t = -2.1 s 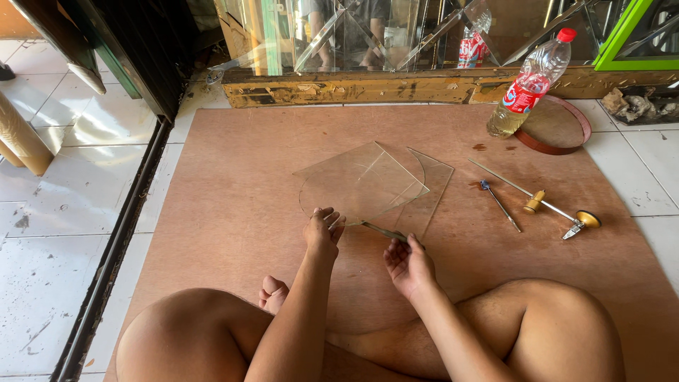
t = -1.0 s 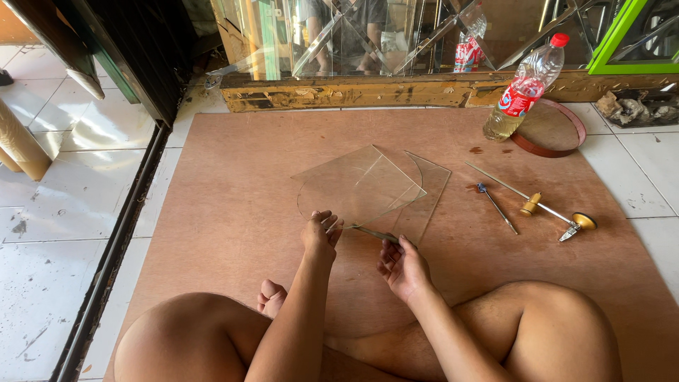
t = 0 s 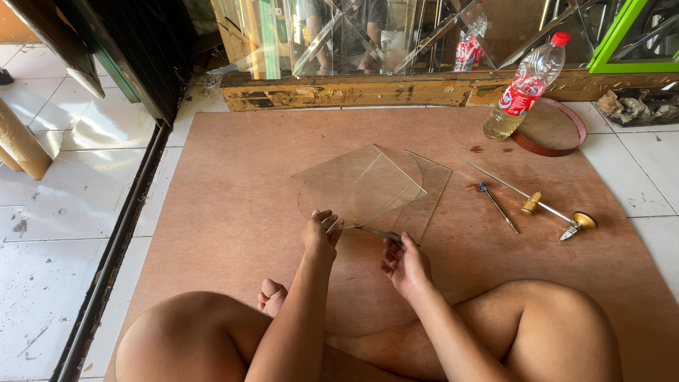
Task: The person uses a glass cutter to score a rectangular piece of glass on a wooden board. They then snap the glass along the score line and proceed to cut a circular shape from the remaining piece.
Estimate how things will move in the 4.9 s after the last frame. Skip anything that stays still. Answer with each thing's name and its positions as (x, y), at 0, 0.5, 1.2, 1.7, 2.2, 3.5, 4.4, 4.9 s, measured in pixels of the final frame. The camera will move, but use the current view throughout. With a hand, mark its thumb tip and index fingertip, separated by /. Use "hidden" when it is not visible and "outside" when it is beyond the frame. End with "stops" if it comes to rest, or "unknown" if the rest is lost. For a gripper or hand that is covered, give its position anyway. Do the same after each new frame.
clear glass sheet with scored circle: (358, 188) (357, 187) (357, 188) (356, 189) (356, 193) (358, 198) (359, 194) (359, 201)
pen-style glass cutter with dark brass handle: (383, 233) (387, 239) (402, 233) (400, 226) (399, 220) (419, 216) (424, 221) (429, 222)
left hand: (315, 213)/(329, 212) (314, 213)/(328, 212) (314, 213)/(328, 213) (312, 214)/(327, 213) (306, 215)/(323, 214) (310, 208)/(326, 213) (304, 204)/(322, 210) (303, 200)/(321, 209)
right hand: (402, 233)/(390, 234) (403, 232)/(391, 237) (419, 232)/(410, 237) (421, 233)/(409, 234) (418, 226)/(405, 227) (436, 222)/(425, 223) (442, 224)/(429, 226) (438, 223)/(418, 236)

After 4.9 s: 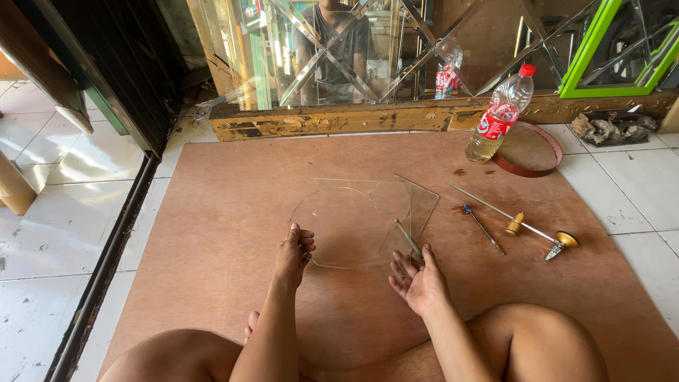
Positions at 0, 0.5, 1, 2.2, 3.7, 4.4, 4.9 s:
clear glass sheet with scored circle: (349, 224) (353, 225) (368, 210) (332, 207) stops
pen-style glass cutter with dark brass handle: (410, 240) (410, 240) (410, 240) (393, 222) (368, 222) (361, 225) (352, 227)
left hand: (294, 224)/(312, 232) (284, 218)/(318, 224) (351, 243)/(354, 243) (292, 232)/(300, 229) (302, 236)/(306, 232) stops
right hand: (426, 243)/(408, 256) (401, 246)/(395, 246) (374, 240)/(373, 239) (408, 219)/(404, 223) (389, 222)/(383, 228) (380, 225)/(375, 231) (367, 226)/(362, 231)

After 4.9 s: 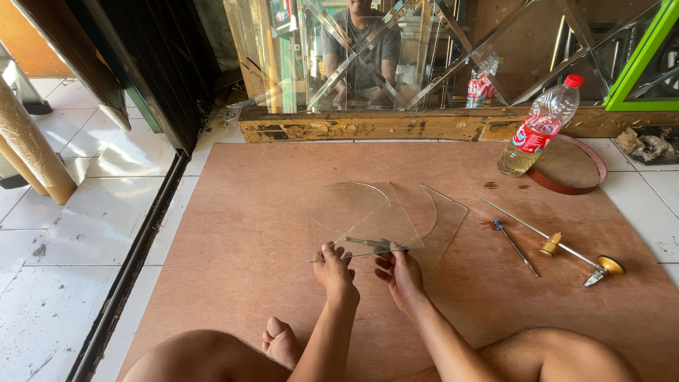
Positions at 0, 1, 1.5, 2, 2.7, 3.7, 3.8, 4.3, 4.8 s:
clear glass sheet with scored circle: (359, 220) (362, 222) (364, 222) (362, 224) (363, 222) (369, 223) (366, 222) (344, 224) (338, 225)
pen-style glass cutter with dark brass handle: (377, 244) (389, 271) (389, 271) (389, 271) (389, 271) (389, 271) (389, 271) (389, 271) (405, 281)
left hand: (325, 247)/(330, 245) (348, 245)/(359, 249) (346, 247)/(357, 251) (344, 248)/(356, 252) (348, 243)/(358, 248) (339, 256)/(345, 251) (336, 256)/(339, 251) (304, 260)/(299, 266) (309, 248)/(289, 268)
right hand: (391, 241)/(385, 246) (400, 240)/(395, 244) (397, 242)/(392, 247) (397, 244)/(391, 249) (414, 238)/(412, 244) (422, 218)/(424, 223) (418, 221)/(421, 225) (392, 243)/(391, 252) (406, 268)/(410, 267)

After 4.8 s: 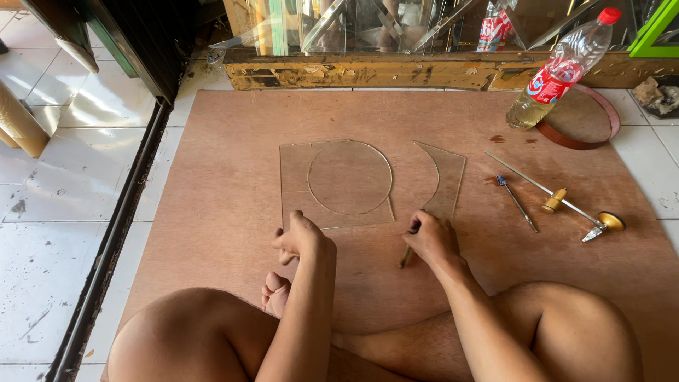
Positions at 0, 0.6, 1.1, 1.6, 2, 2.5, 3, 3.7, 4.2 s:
pen-style glass cutter with dark brass handle: (410, 246) (380, 233) (363, 220) (363, 218) (359, 216) (348, 218) (366, 244) (387, 276) (387, 276)
left hand: (304, 210)/(283, 230) (316, 248)/(331, 218) (317, 250)/(328, 219) (316, 248)/(326, 219) (315, 245)/(326, 224) (311, 246)/(322, 224) (312, 248)/(322, 220) (305, 210)/(287, 207) (291, 183)/(287, 188)
right hand: (408, 230)/(411, 229) (378, 234)/(380, 230) (370, 219)/(367, 219) (368, 214)/(365, 220) (360, 212)/(359, 220) (351, 214)/(346, 222) (346, 212)/(348, 216) (383, 215)/(395, 203) (391, 187)/(397, 193)

